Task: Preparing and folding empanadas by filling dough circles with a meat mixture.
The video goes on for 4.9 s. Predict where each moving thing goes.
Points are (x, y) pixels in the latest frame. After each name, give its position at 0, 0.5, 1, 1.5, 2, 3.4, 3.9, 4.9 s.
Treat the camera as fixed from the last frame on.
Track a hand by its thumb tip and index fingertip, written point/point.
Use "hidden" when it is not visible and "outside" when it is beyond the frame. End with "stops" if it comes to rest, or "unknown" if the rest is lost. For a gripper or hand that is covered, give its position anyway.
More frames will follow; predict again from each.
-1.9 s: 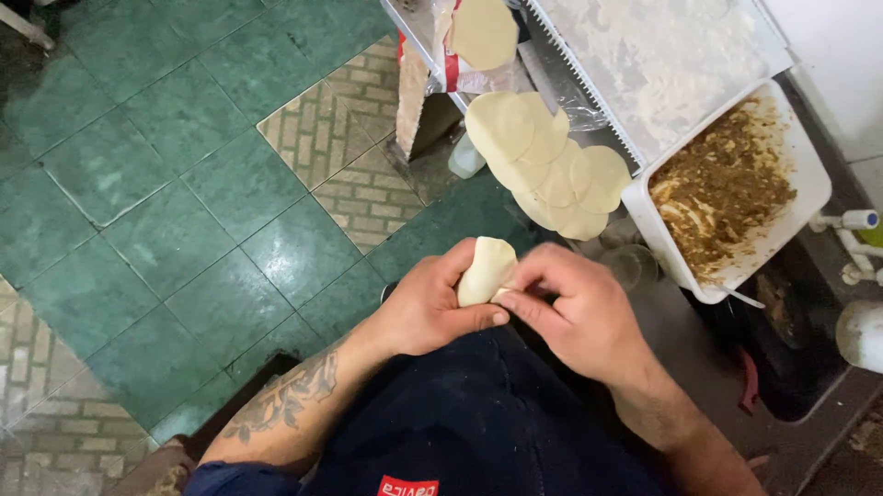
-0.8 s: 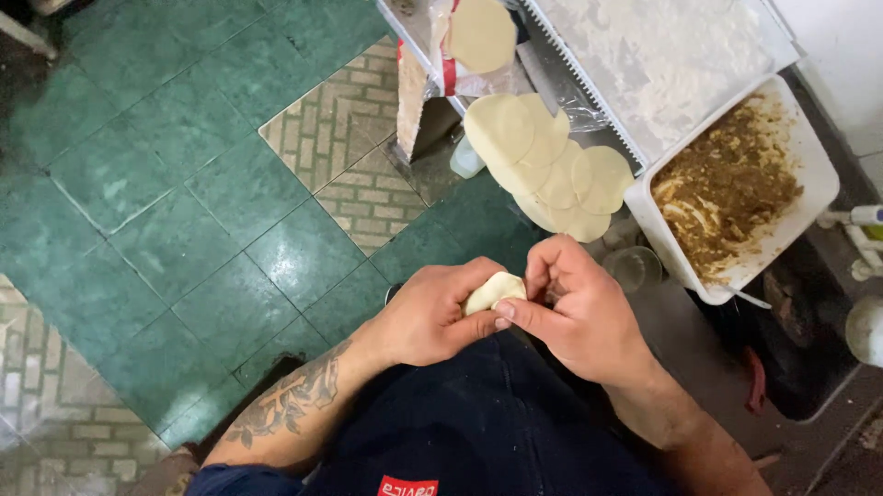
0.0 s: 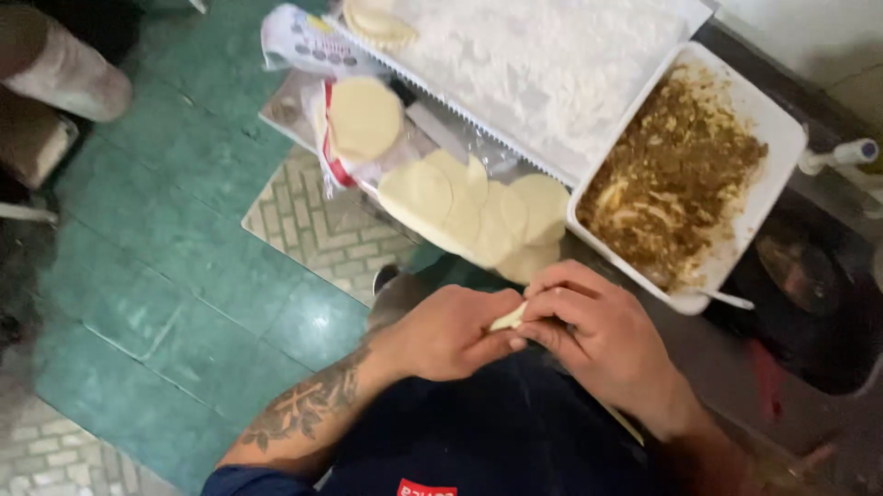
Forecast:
crimped empanada: (508, 318) (494, 179) (472, 75) (487, 98) stops
dough disc for an empanada: (415, 194) (415, 194) (415, 194) (415, 194) (459, 210) (419, 279) (600, 323) (581, 271)
left hand: (522, 344)/(516, 321) (503, 195)/(509, 175) (487, 97)/(474, 91) (465, 202)/(475, 188) (427, 260)/(425, 246) (392, 260)/(429, 236) (575, 288)/(603, 273) (541, 229)/(598, 221)
right hand: (516, 339)/(525, 325) (517, 196)/(522, 196) (521, 252)/(517, 247) (472, 224)/(493, 199) (467, 211)/(474, 199) (604, 338)/(629, 313) (585, 366)/(599, 300) (727, 319)/(745, 297)

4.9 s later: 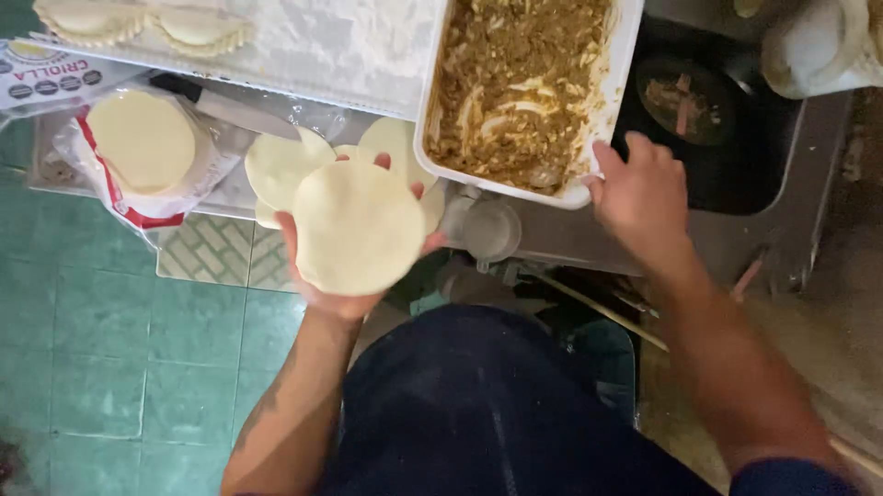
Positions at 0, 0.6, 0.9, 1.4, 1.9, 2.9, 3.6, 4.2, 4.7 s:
dough disc for an empanada: (357, 229) (363, 188) (368, 205) (416, 158) (371, 137) (376, 167) (422, 153) (329, 160) (333, 183)
metal spoon: (568, 176) (509, 160) (484, 172) (449, 150) (459, 144) (477, 141) (476, 143) (474, 149) (456, 160)
left hand: (273, 207)/(352, 153) (338, 173)/(365, 128) (335, 186)/(369, 119) (379, 120)/(426, 78) (330, 82)/(403, 45) (326, 140)/(375, 92) (383, 109)/(438, 65) (274, 137)/(328, 83) (286, 173)/(328, 126)
right hand: (586, 179)/(597, 144) (530, 173)/(523, 170) (505, 168)/(495, 170) (491, 179)/(476, 148) (481, 152)/(467, 144) (520, 165)/(496, 151) (509, 171)/(494, 146) (497, 156)/(488, 155) (491, 167)/(470, 162)

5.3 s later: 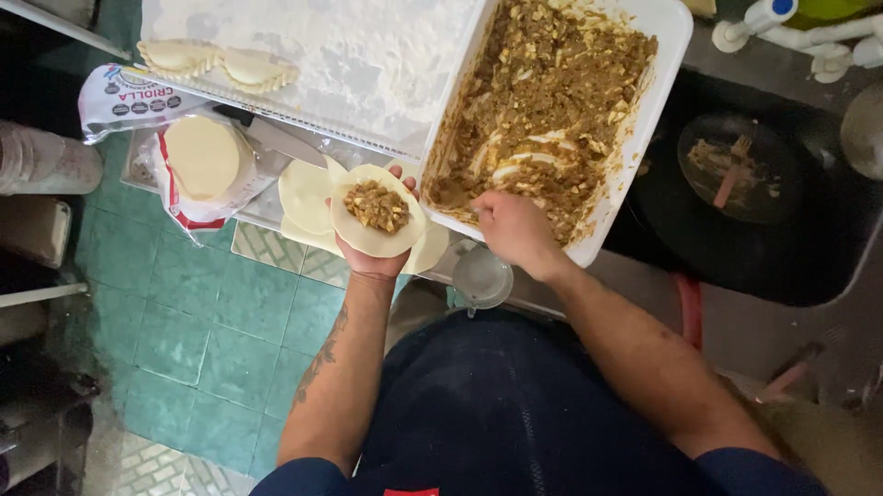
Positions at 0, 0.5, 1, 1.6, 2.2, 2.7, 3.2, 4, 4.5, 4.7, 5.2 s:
dough disc for an empanada: (377, 211) (374, 216) (455, 203) (412, 239) (233, 372) (190, 416) (195, 448) (268, 442) (289, 438) (305, 426) (301, 385)
metal spoon: (466, 208) (495, 198) (481, 220) (570, 256) stops
left hand: (327, 198)/(373, 166) (320, 201)/(367, 164) (404, 168)/(457, 142) (349, 234)/(429, 202) (218, 422)/(266, 341) (204, 458)/(242, 373) (197, 491)/(253, 398) (303, 455)/(306, 394) (317, 459)/(317, 405) (316, 448)/(329, 387) (293, 405)/(316, 340)
right hand: (489, 214)/(478, 208) (528, 212)/(512, 206) (507, 255)/(497, 230) (489, 302)/(512, 281) (291, 427)/(320, 395) (196, 494)/(259, 425) outside/(235, 455) (234, 465)/(258, 448) (263, 429)/(284, 428) (285, 401)/(300, 388) (312, 388)/(279, 308)

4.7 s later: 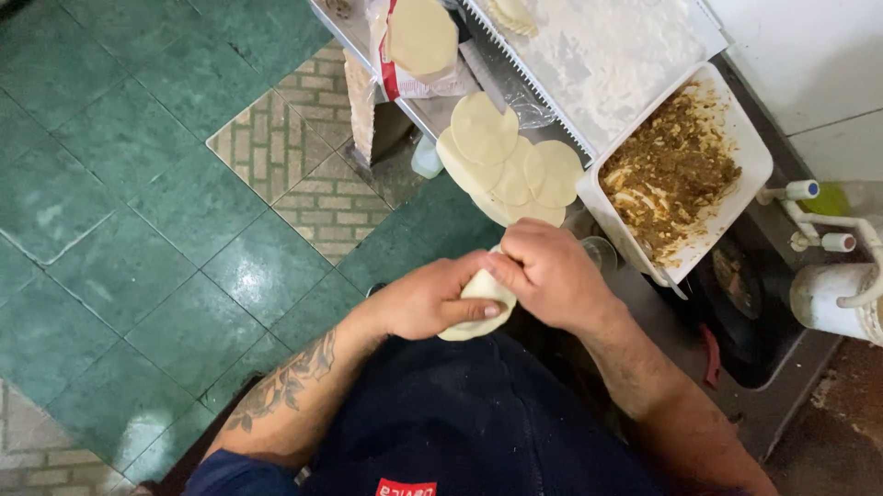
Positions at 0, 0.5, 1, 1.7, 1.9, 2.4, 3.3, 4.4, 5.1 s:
dough disc for an empanada: (481, 296) (479, 263) (488, 249) (486, 221) (483, 215) (481, 206) (489, 210) (497, 223) (497, 234)
left hand: (498, 315)/(501, 276) (489, 271)/(502, 235) (488, 247)/(494, 205) (499, 258)/(483, 186) (502, 250)/(482, 182) (505, 239)/(470, 177) (514, 271)/(484, 177) (512, 281)/(498, 190) (513, 292)/(511, 208)
right hand: (490, 262)/(508, 258) (493, 269)/(504, 191) (507, 273)/(495, 209) (509, 269)/(524, 193) (513, 267)/(540, 185) (507, 265)/(545, 180) (518, 272)/(532, 256) (528, 276)/(542, 258) (515, 288)/(520, 273)

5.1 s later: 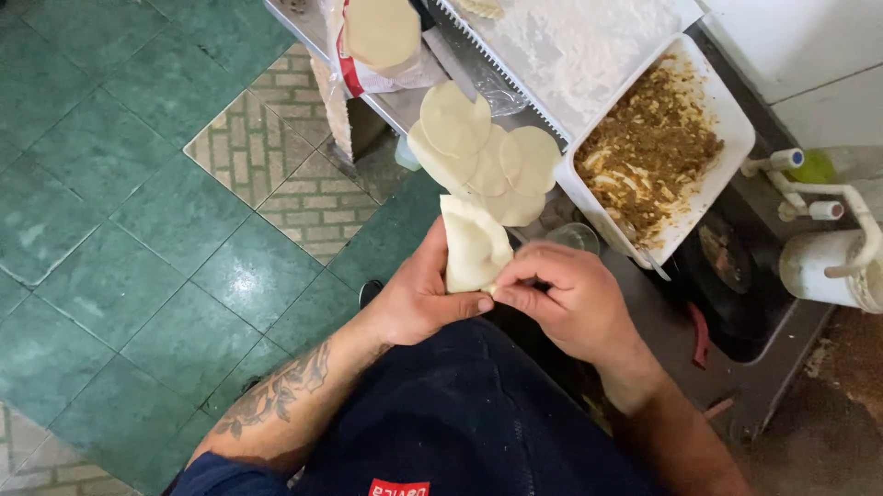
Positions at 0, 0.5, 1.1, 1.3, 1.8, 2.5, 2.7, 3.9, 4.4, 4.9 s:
dough disc for an empanada: (475, 245) (474, 253) (484, 263) (486, 271) (491, 285) (495, 279) (497, 283) (521, 77) (514, 85) (514, 85)
left hand: (492, 306)/(489, 217) (493, 306)/(495, 237) (500, 309)/(497, 251) (498, 310)/(497, 267) (498, 307)/(494, 274) (511, 312)/(497, 285) (510, 302)/(501, 287) (518, 92)/(516, 81) (492, 97)/(509, 78) (445, 117)/(462, 104)
right hand: (496, 300)/(500, 286) (495, 294)/(499, 283) (500, 294)/(512, 283) (511, 319)/(517, 299) (515, 323)/(520, 300) (502, 298)/(518, 283) (519, 301)/(525, 274) (523, 195)/(517, 190) (458, 179)/(480, 171) (470, 165)/(480, 165)

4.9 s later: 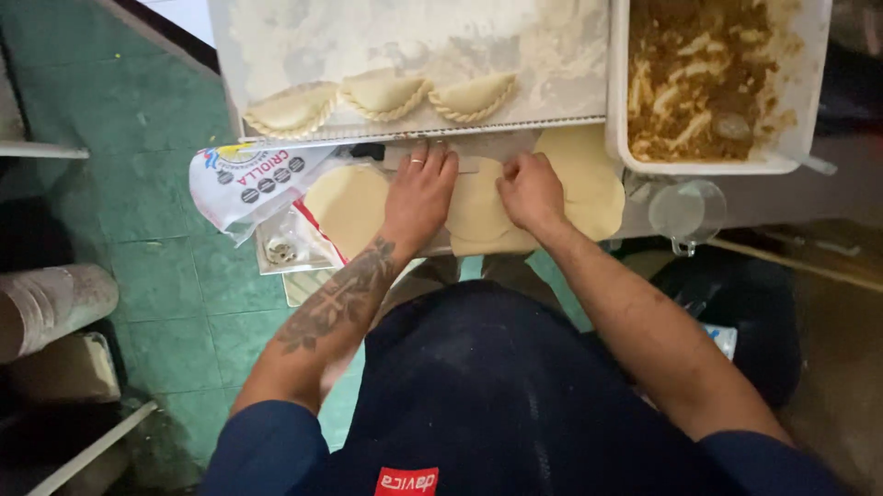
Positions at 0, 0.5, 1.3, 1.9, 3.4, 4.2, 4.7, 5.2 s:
round dough disc: (477, 201) (477, 201) (490, 199) (439, 245) (669, 318) (832, 295) (700, 260) (637, 204)
metal spoon: (780, 149) (780, 149) (780, 149) (780, 149) (780, 149) (780, 149) (776, 88) (712, 101)
left hand: (446, 183)/(450, 156) (432, 170)/(434, 147) (454, 192)/(454, 168) (374, 237)/(464, 217) (561, 277)/(607, 236) (674, 260)/(733, 193) (589, 244)/(637, 190) (545, 201)/(598, 151)
right hand: (501, 183)/(509, 170) (494, 181)/(502, 173) (510, 197)/(520, 189) (445, 286)/(439, 262) (681, 287)/(686, 243) (854, 292)/(824, 265) (814, 99)/(814, 101) (731, 105)/(722, 104)

